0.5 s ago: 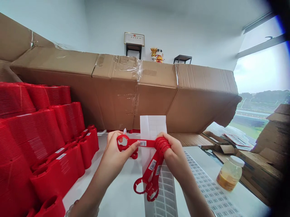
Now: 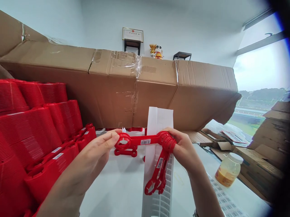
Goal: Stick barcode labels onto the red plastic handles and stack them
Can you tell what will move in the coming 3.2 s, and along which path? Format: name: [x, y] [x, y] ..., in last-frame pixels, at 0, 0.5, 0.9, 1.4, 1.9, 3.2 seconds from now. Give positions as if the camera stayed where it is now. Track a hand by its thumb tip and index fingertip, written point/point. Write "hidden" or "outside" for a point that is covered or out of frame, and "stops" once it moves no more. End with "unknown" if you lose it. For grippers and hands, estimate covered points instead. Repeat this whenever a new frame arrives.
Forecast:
bunch of red plastic handles: [158, 151] [158, 154] [156, 155] [154, 158] [153, 157] [156, 156]
small barcode label: hidden hidden [126, 145] [138, 147] [137, 145] [140, 139]
left hand: [122, 131]/[129, 136] [118, 129]/[123, 135] [123, 147]/[114, 137] [138, 142]/[126, 135] [135, 139]/[126, 134] [131, 135]/[112, 123]
right hand: [159, 139]/[157, 141] [160, 140]/[163, 148] [158, 141]/[161, 150] [157, 144]/[159, 154] [156, 144]/[159, 154] [157, 141]/[160, 152]

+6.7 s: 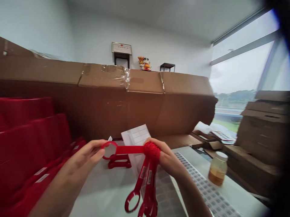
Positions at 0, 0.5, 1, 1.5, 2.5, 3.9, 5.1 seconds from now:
bunch of red plastic handles: [146, 162] [141, 174] [143, 174] [143, 174] [142, 174] [139, 173] [148, 171]
white barcode label sheet: [149, 168] [146, 178] [146, 178] [145, 178] [145, 178] [139, 177] [139, 159]
left hand: [104, 148]/[106, 146] [120, 161]/[110, 151] [124, 160]/[114, 153] [125, 158]/[115, 154] [122, 158]/[114, 153] [126, 153]/[104, 140] [111, 147]/[109, 141]
right hand: [145, 147]/[148, 154] [143, 154]/[145, 164] [145, 155]/[145, 164] [144, 156]/[144, 165] [144, 156]/[144, 166] [141, 159]/[140, 166] [148, 159]/[144, 163]

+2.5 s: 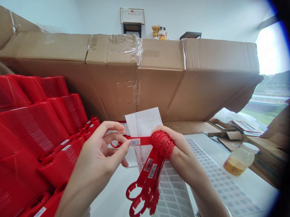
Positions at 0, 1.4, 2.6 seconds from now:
bunch of red plastic handles: [154, 157] [150, 155] [159, 153]
white barcode label sheet: [157, 160] [150, 159] [150, 141]
small barcode label: [135, 142] [131, 137] hidden
left hand: [132, 138]/[123, 132] [137, 133]/[113, 119] [120, 126]/[118, 120]

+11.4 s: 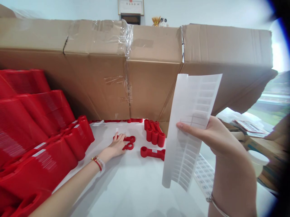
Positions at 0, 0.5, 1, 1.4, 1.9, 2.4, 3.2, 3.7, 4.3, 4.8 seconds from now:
white barcode label sheet: [189, 130] [170, 139] [147, 162] [145, 158] [138, 154] [138, 155] [138, 155] [137, 155] [133, 149] [141, 143]
stack of red plastic handles: [124, 146] [120, 151] [117, 168] [117, 149] [109, 141] [110, 143] [110, 145] [110, 146] [112, 138] [116, 137]
small barcode label: hidden hidden hidden hidden [110, 145] [109, 146] [110, 147] [111, 148] [113, 138] [121, 139]
left hand: [128, 148]/[129, 143] [130, 147]/[128, 149] [137, 163]/[128, 169] [119, 138]/[115, 138] [108, 141]/[93, 136] [108, 141]/[93, 139] [109, 141]/[96, 138] [110, 140]/[99, 135] [117, 133]/[98, 119] [113, 135]/[104, 129]
right hand: [176, 124]/[176, 122] [160, 130]/[159, 129] [133, 150]/[129, 148] [132, 129]/[135, 135] [132, 125]/[134, 130] [131, 128]/[133, 135] [131, 128]/[134, 136] [129, 131]/[133, 138] [134, 127]/[132, 134] [140, 134]/[140, 138]

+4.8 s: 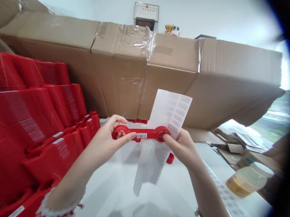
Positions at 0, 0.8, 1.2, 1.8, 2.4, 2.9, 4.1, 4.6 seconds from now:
white barcode label sheet: [159, 141] [167, 141] [167, 149] [157, 154] [145, 123] [147, 154] [144, 156] [146, 155]
stack of red plastic handles: [142, 133] [149, 136] [151, 131] [151, 130] [170, 121] [147, 129] [127, 135] [128, 137]
left hand: [138, 131]/[126, 124] [138, 141]/[132, 126] [132, 123]/[129, 120] [156, 144]/[153, 160] [139, 131]/[136, 140] [160, 141]/[163, 142] [142, 129]/[142, 139] [143, 131]/[145, 142]
right hand: [159, 133]/[159, 137] [168, 133]/[164, 135] [172, 129]/[173, 138] [168, 127]/[169, 138] [181, 120]/[177, 145] [166, 129]/[165, 143] [152, 130]/[150, 141] [148, 133]/[145, 139]

